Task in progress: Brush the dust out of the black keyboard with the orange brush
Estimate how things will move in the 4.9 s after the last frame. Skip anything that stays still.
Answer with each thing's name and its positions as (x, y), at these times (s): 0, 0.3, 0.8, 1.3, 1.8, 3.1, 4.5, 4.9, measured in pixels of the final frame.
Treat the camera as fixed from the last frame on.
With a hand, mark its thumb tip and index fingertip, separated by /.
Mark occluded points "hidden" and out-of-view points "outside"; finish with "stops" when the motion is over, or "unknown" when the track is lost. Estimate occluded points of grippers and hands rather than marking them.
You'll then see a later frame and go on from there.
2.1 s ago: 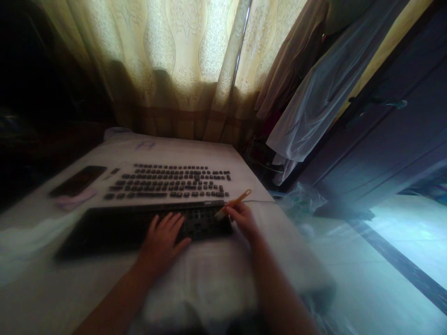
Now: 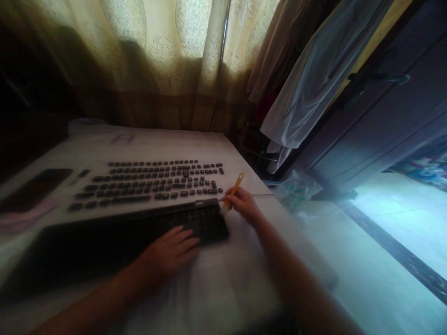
orange brush: (233, 193) (234, 192) (231, 201) (230, 200) (231, 202) (234, 209) stops
right hand: (226, 196)/(227, 195) (227, 194)/(229, 192) (224, 207)/(220, 207) (223, 208)/(223, 207) (222, 206)/(223, 210) (226, 213)/(228, 213) stops

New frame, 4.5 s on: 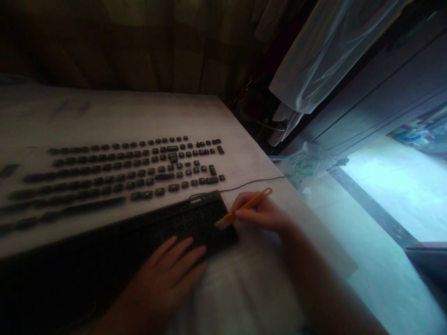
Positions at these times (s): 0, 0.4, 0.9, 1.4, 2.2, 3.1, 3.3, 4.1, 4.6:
right hand: (232, 216)/(235, 217) (232, 216)/(235, 218) (238, 203)/(241, 210) (237, 209)/(240, 216) stops

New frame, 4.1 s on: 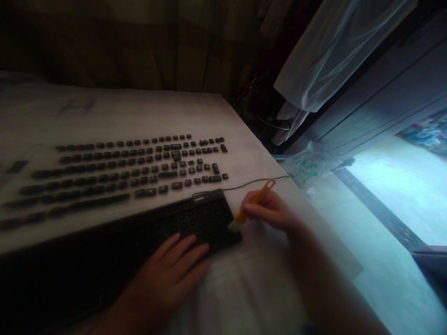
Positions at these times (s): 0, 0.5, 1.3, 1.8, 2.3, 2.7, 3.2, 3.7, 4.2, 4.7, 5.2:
orange brush: (252, 205) (252, 205) (250, 208) (245, 212) (247, 211) (245, 215) (246, 214) (248, 214) (247, 215) (240, 218) (238, 221)
right hand: (244, 206)/(245, 216) (244, 206)/(243, 215) (243, 210)/(242, 218) (237, 218)/(235, 225) (241, 217)/(238, 223) (240, 221)/(235, 224) (240, 222)/(236, 224) (242, 221)/(239, 224) (241, 221)/(238, 225) (237, 224)/(228, 225) (234, 225)/(226, 228)

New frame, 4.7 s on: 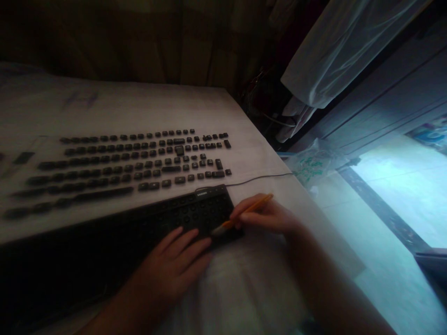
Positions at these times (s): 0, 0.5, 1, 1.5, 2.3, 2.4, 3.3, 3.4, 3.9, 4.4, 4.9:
orange brush: (243, 214) (241, 216) (240, 216) (242, 216) (243, 219) (245, 214) (234, 214) (234, 215) (234, 221) (235, 213) (237, 222)
left hand: (190, 268)/(210, 257) (189, 266)/(209, 258) (189, 266)/(209, 258) (188, 266)/(209, 258) (189, 266)/(209, 258) (189, 266)/(209, 258) (188, 267)/(208, 257) (189, 267)/(208, 258) (191, 265)/(209, 258) (189, 263)/(202, 262) (190, 263)/(203, 261)
right hand: (240, 219)/(230, 221) (237, 221)/(228, 224) (237, 220)/(228, 223) (238, 220)/(230, 223) (240, 221)/(232, 226) (240, 219)/(232, 223) (225, 216)/(224, 218) (226, 217)/(226, 220) (223, 217)/(229, 226) (228, 207)/(231, 215) (226, 219)/(231, 229)

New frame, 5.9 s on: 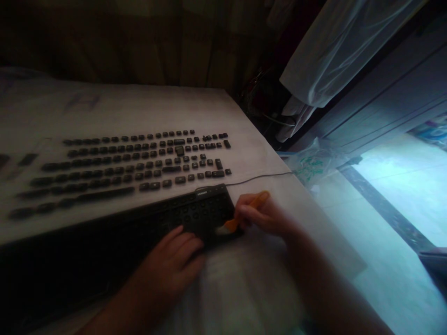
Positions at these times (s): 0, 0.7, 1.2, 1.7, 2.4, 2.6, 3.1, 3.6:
orange brush: (244, 213) (244, 218) (250, 195) (245, 204) (235, 202) (242, 198) (244, 201) (248, 205)
right hand: (234, 209)/(240, 221) (237, 203)/(240, 219) (245, 185)/(241, 198) (238, 196)/(238, 207) (229, 203)/(221, 203) (236, 198)/(228, 200) (233, 201)/(232, 205) (238, 203)/(241, 213)

